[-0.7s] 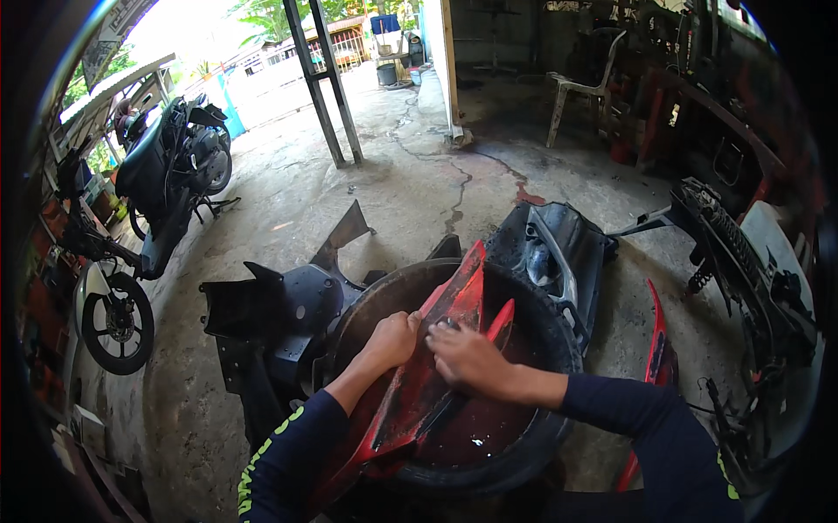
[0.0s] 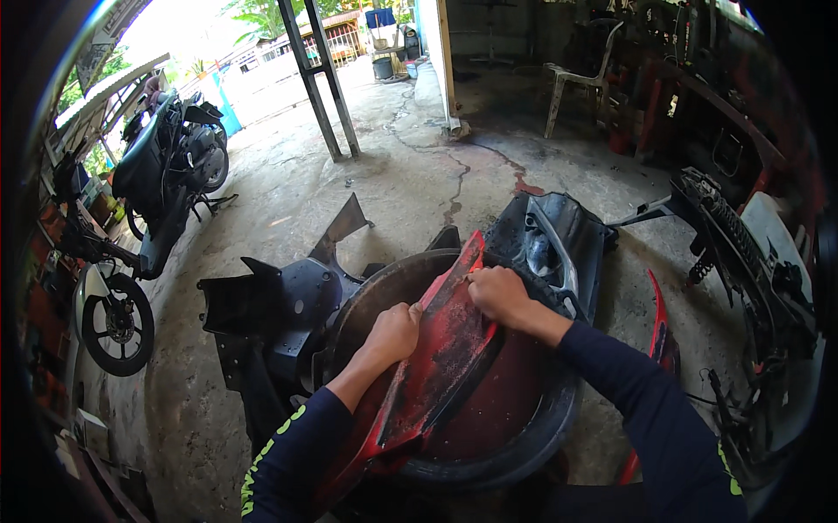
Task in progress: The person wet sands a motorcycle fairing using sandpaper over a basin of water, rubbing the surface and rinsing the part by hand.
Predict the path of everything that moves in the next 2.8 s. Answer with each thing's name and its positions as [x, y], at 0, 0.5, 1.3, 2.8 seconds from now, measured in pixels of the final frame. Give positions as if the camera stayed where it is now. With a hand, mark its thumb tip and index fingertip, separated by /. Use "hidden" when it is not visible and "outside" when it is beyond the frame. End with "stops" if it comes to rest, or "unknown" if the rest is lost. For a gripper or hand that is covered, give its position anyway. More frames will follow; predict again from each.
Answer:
small piece of sandpaper: [473, 277] [448, 315] [440, 320] [443, 323]
right hand: [477, 289]/[478, 292] [455, 325]/[456, 319] [438, 343]/[429, 329] [440, 348]/[434, 334]

